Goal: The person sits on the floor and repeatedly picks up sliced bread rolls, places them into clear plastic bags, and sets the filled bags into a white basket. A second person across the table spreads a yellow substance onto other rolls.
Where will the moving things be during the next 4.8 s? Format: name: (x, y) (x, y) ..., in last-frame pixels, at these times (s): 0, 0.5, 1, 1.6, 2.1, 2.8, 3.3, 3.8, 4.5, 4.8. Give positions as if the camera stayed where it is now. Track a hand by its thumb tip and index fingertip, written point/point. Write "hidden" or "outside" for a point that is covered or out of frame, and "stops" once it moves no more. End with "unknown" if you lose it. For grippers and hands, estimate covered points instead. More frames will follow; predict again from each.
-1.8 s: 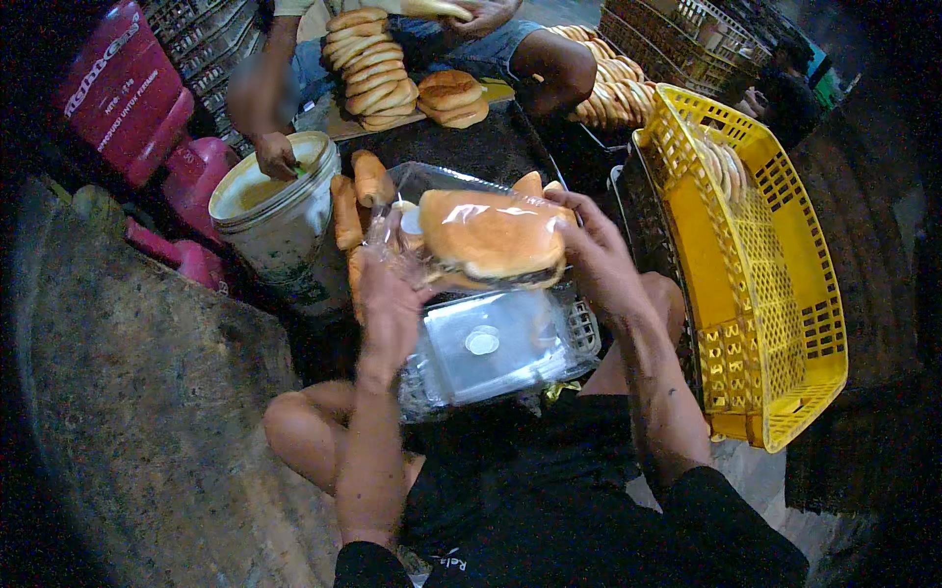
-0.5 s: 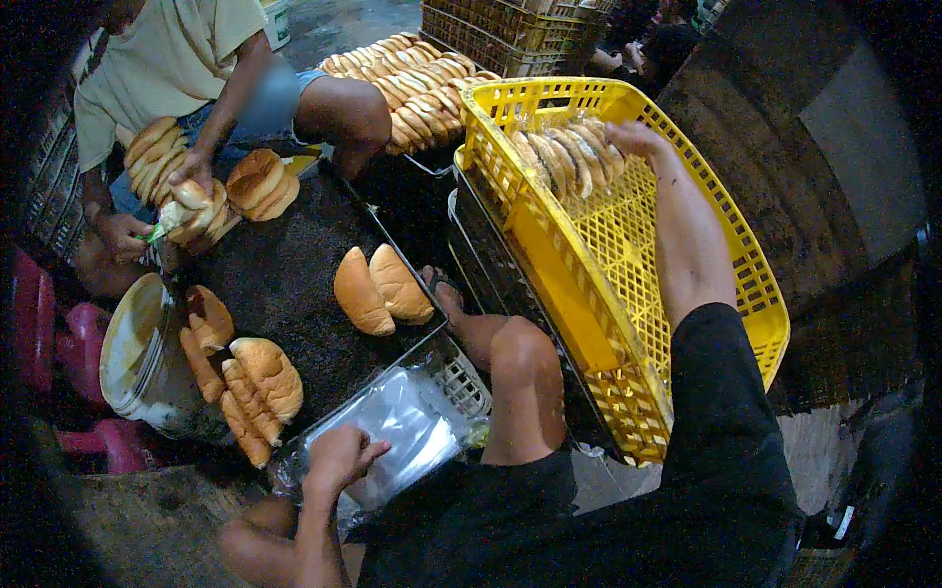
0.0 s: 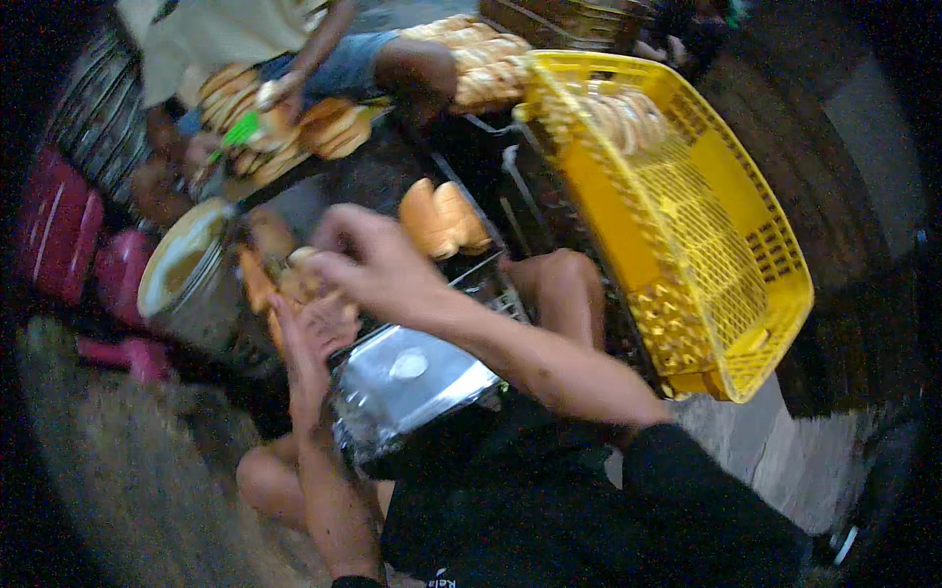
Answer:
filled bread roll: (316, 275) (316, 275) (395, 287) (310, 280) (315, 275) (659, 56) (650, 114) hidden hidden hidden
clear plastic bag: (316, 287) (285, 322) (257, 319) (298, 287) (312, 272) (651, 52) (650, 112) hidden hidden hidden
filled bread roll: hidden (325, 278) (325, 278) (325, 278) (325, 278) (325, 278) (325, 278) (325, 278) (379, 292) (376, 246)
clear plastic bag: hidden hidden hidden hidden hidden hidden hidden (331, 223) (239, 297) (336, 253)
left hand: (291, 291)/(316, 302) (229, 322)/(240, 329) (199, 353)/(224, 340) (284, 309)/(297, 281) (271, 301)/(297, 269) (453, 296)/(431, 323) (434, 374)/(405, 392) (262, 287)/(324, 273) (177, 342)/(205, 326) (224, 308)/(246, 271)
right hand: (314, 259)/(327, 250) (348, 313)/(357, 323) (446, 245)/(442, 224) (364, 253)/(376, 205) (386, 288)/(380, 255) (664, 75)/(678, 57) (614, 66)/(625, 62) (373, 239)/(366, 235) (401, 287)/(399, 261) (430, 226)/(413, 210)

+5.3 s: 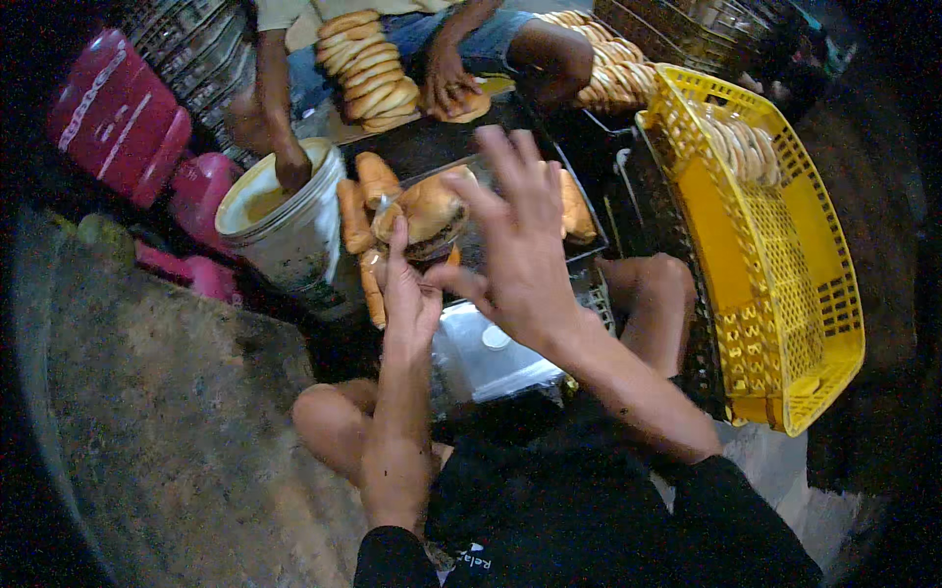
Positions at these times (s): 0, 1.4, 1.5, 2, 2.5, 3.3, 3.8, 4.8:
filled bread roll: (428, 40) (428, 40) (428, 40) (464, 234) (485, 215) (680, 79) (787, 159) hidden
clear plastic bag: hidden (500, 206) (466, 220) (313, 247) (459, 211) (676, 75) (788, 156) hidden
filled bread roll: hidden (470, 98) (470, 98) (470, 98) (470, 98) (470, 98) (470, 98) (486, 237)
left hand: (400, 222)/(407, 209) (386, 222)/(404, 220) (349, 230)/(362, 236) (258, 271)/(287, 254) (349, 239)/(368, 219) (519, 277)/(507, 296) (554, 298)/(533, 316) (289, 283)/(316, 270)
right hand: (459, 239)/(453, 195) (552, 257)/(541, 255) (509, 235)/(498, 254) (475, 256)/(491, 230) (549, 193)/(543, 168) (700, 112)/(700, 81) (568, 226)/(574, 201) (519, 233)/(513, 228)

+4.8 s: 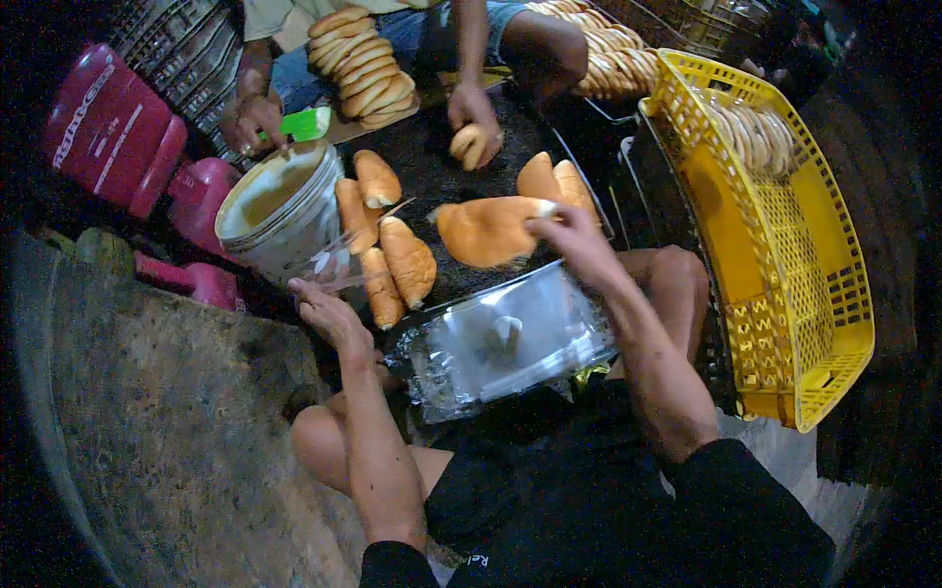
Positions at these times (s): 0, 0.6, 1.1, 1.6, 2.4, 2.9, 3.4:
filled bread roll: (490, 231) (533, 227) (541, 224) (627, 220) (635, 217) (587, 229) (496, 214)
clear plastic bag: (346, 250) (397, 191) (385, 215) (395, 200) (417, 229) (438, 254) (471, 205)
left hand: (289, 284)/(317, 269) (320, 162)/(347, 155) (330, 246)/(363, 237) (337, 238)/(371, 223) (354, 246)/(391, 256) (362, 248)/(384, 239) (484, 244)/(456, 216)
right hand: (524, 227)/(518, 222) (599, 213)/(578, 196) (608, 210)/(594, 169) (698, 200)/(662, 153) (686, 186)/(656, 154) (647, 214)/(622, 176) (548, 228)/(546, 200)

